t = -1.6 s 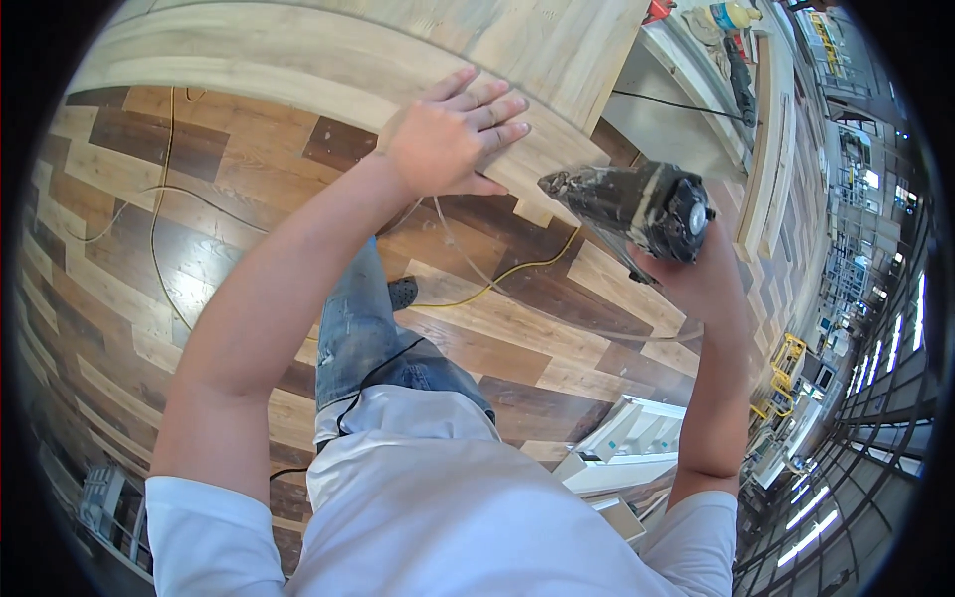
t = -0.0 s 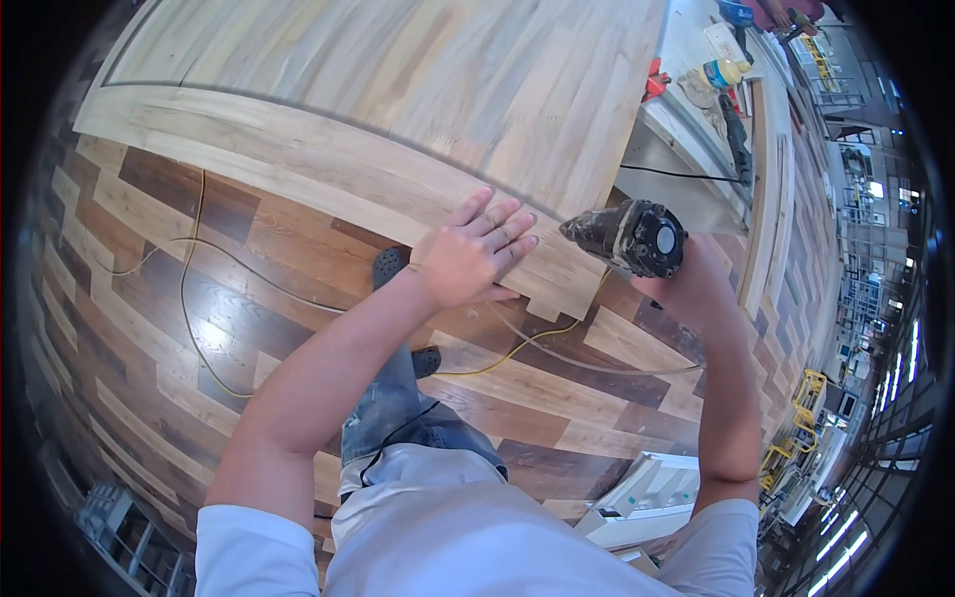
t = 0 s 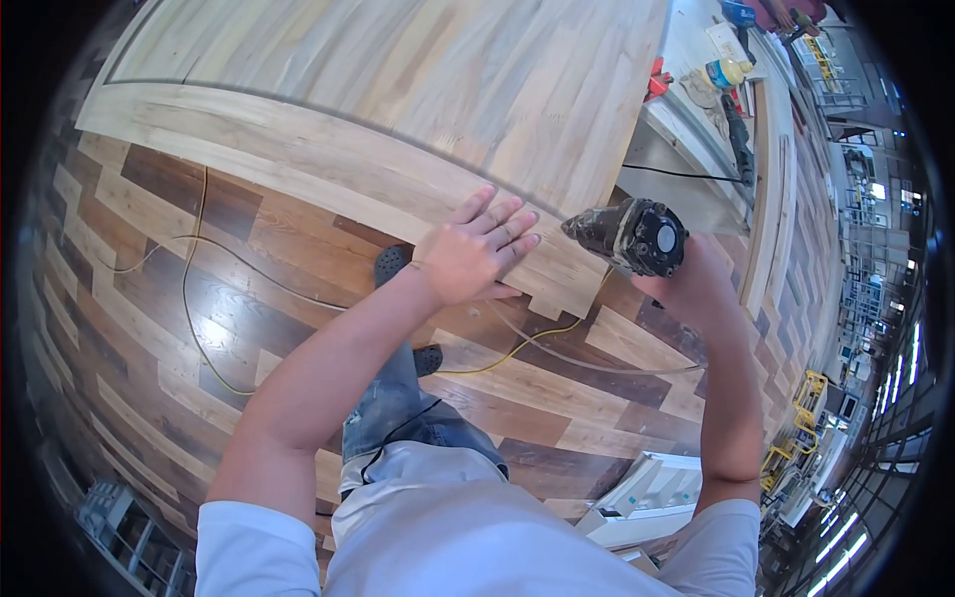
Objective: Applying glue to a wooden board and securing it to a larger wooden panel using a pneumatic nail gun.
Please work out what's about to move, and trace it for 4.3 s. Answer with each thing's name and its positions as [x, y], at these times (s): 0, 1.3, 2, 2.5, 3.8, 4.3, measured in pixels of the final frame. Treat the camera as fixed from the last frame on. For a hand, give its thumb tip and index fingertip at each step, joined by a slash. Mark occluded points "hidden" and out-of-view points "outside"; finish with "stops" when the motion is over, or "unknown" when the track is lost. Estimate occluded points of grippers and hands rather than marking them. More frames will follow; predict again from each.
black pneumatic nail gun: [630, 237] [560, 295] [509, 265] [452, 202] [199, 109] [132, 58]
left hand: [506, 293]/[530, 240] [281, 146]/[274, 103] [287, 137]/[270, 98] [285, 132]/[273, 99] [229, 294]/[231, 287] [206, 197]/[219, 187]
right hand: [636, 280]/[646, 262] [557, 339]/[568, 300] [510, 315]/[521, 275] [455, 245]/[468, 217] [188, 134]/[219, 119] [135, 71]/[151, 63]

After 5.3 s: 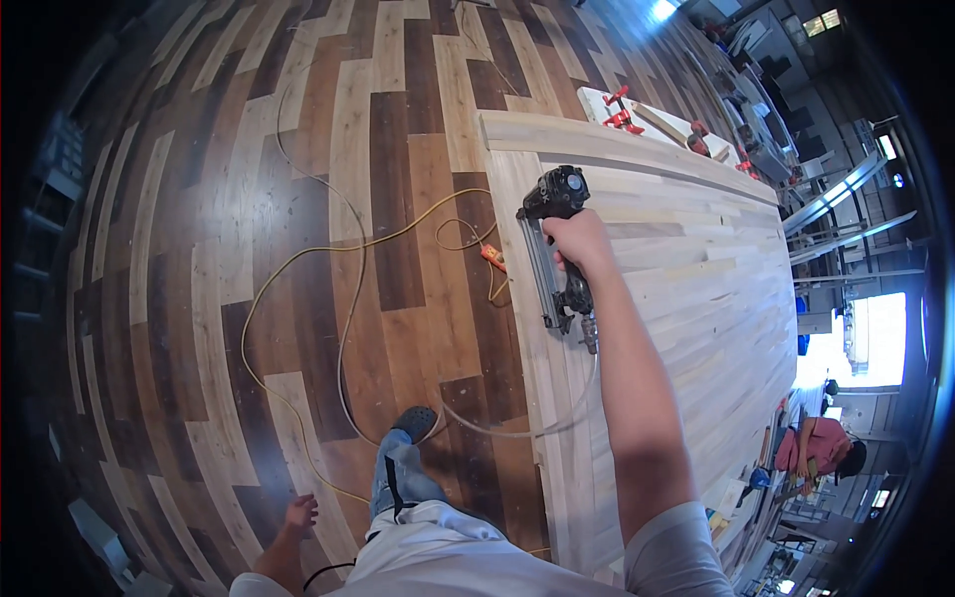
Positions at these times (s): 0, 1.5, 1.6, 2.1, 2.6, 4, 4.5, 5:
black pneumatic nail gun: [555, 206] outside outside outside outside outside outside outside
left hand: [314, 502]/[313, 496] [523, 558]/[527, 551] [535, 575]/[533, 567] [557, 562]/[551, 556] [552, 572]/[550, 567] [563, 576]/[556, 566] [555, 572]/[552, 556] [544, 563]/[544, 552]
right hand: [550, 227]/[557, 246] outside outside outside outside outside stops

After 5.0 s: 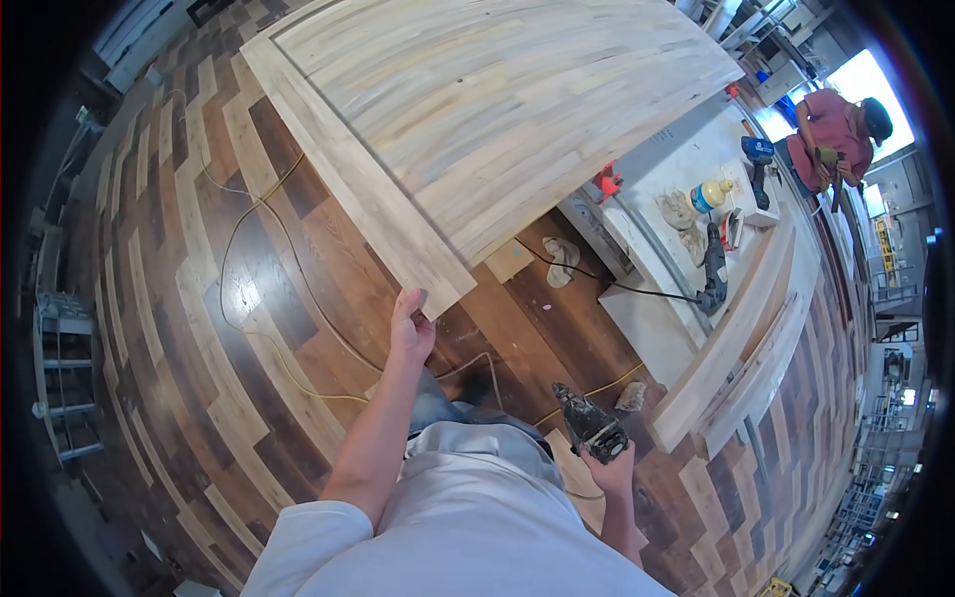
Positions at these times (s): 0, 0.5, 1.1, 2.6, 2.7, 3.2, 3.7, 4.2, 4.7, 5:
black pneumatic nail gun: [591, 425] [608, 424] [610, 416] [585, 394] [583, 388] [567, 382] [548, 351] [507, 297] [489, 281] [486, 278]
left hand: [414, 290]/[416, 280] [406, 275]/[423, 271] [413, 275]/[420, 281] [430, 301]/[436, 287] [413, 302]/[431, 288] [426, 287]/[429, 282] [423, 295]/[425, 289] [426, 293]/[429, 287] [433, 295]/[435, 288] [432, 294]/[437, 290]
right hand: [581, 451]/[605, 434] [599, 446]/[620, 419] [602, 442]/[619, 413] [571, 429]/[586, 403] [570, 420]/[589, 396] [562, 410]/[578, 389] [538, 374]/[546, 354] [494, 324]/[506, 307] [475, 308]/[490, 292] [473, 304]/[489, 288]

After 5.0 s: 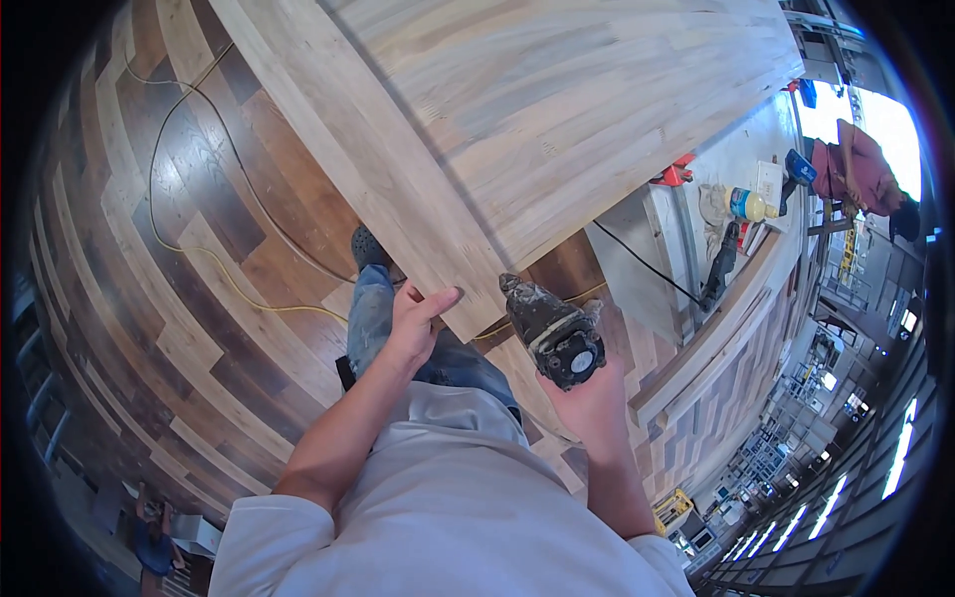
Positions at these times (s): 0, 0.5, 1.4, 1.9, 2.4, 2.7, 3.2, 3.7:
black pneumatic nail gun: [554, 331] [540, 371] [554, 339] [520, 367] [492, 365] [499, 368] [510, 382] [590, 405]
left hand: [453, 294]/[450, 272] [440, 294]/[434, 270] [453, 295]/[448, 272] [439, 275]/[441, 276] [448, 270]/[436, 287] [449, 272]/[438, 286] [444, 272]/[434, 288] [430, 298]/[434, 287]
right hand: [538, 369]/[555, 345] [533, 399]/[546, 370] [539, 373]/[555, 347] [510, 403]/[524, 372] [485, 406]/[501, 379] [488, 408]/[504, 385] [502, 415]/[520, 395] [570, 424]/[583, 412]

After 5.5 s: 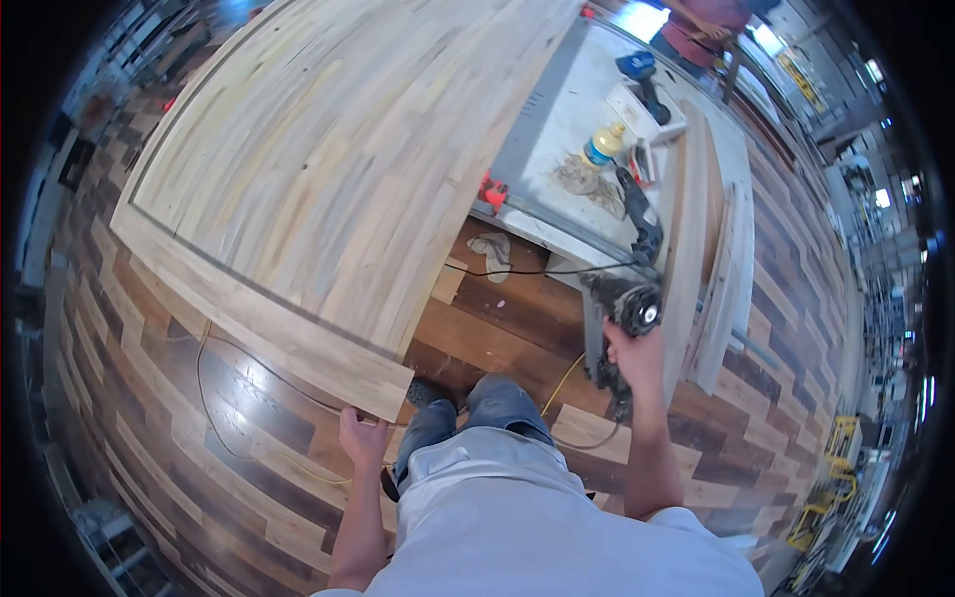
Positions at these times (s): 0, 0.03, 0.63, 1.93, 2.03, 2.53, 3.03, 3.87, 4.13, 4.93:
black pneumatic nail gun: [624, 304] [625, 294] [560, 178] [544, 199] [540, 199] [540, 200] [553, 201] stops
left hand: [384, 418]/[360, 415] [385, 418]/[362, 415] [364, 420]/[373, 403] [374, 380]/[330, 409] [352, 394]/[346, 407] [350, 412]/[362, 391] [356, 416]/[366, 398] [358, 417]/[365, 401] [357, 418]/[363, 403] [370, 403]/[372, 396]
right hand: [600, 331]/[605, 337] [607, 314]/[613, 322] [564, 195]/[572, 188] [551, 224]/[549, 178] [551, 225]/[549, 180] [542, 227]/[541, 189] [410, 312]/[410, 319] [394, 308]/[401, 305] [389, 309]/[398, 308] [397, 304]/[406, 295]

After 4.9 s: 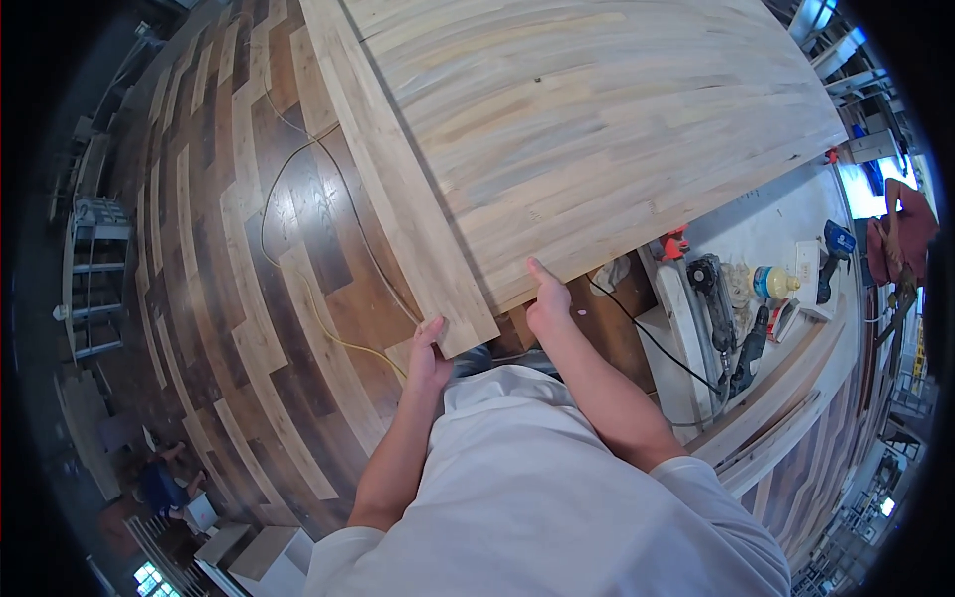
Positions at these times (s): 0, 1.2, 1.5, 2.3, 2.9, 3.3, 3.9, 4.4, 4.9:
black pneumatic nail gun: [712, 293] [712, 293] [712, 293] [712, 293] [703, 286] [704, 276] [447, 350] [286, 256] [247, 160]
left hand: [437, 320]/[442, 315] [438, 311]/[441, 317] [435, 311]/[438, 315] [386, 351]/[385, 351] [408, 330]/[408, 337] [385, 394]/[389, 395] [366, 491]/[362, 483] [297, 407]/[295, 396] [217, 331]/[220, 324]
right hand: [528, 261]/[539, 257] [492, 283]/[494, 282] [490, 281]/[494, 283] [640, 336]/[631, 333] [689, 312]/[714, 295] [701, 319]/[713, 306] [434, 425]/[448, 420] [286, 292]/[299, 261] [243, 178]/[258, 166]

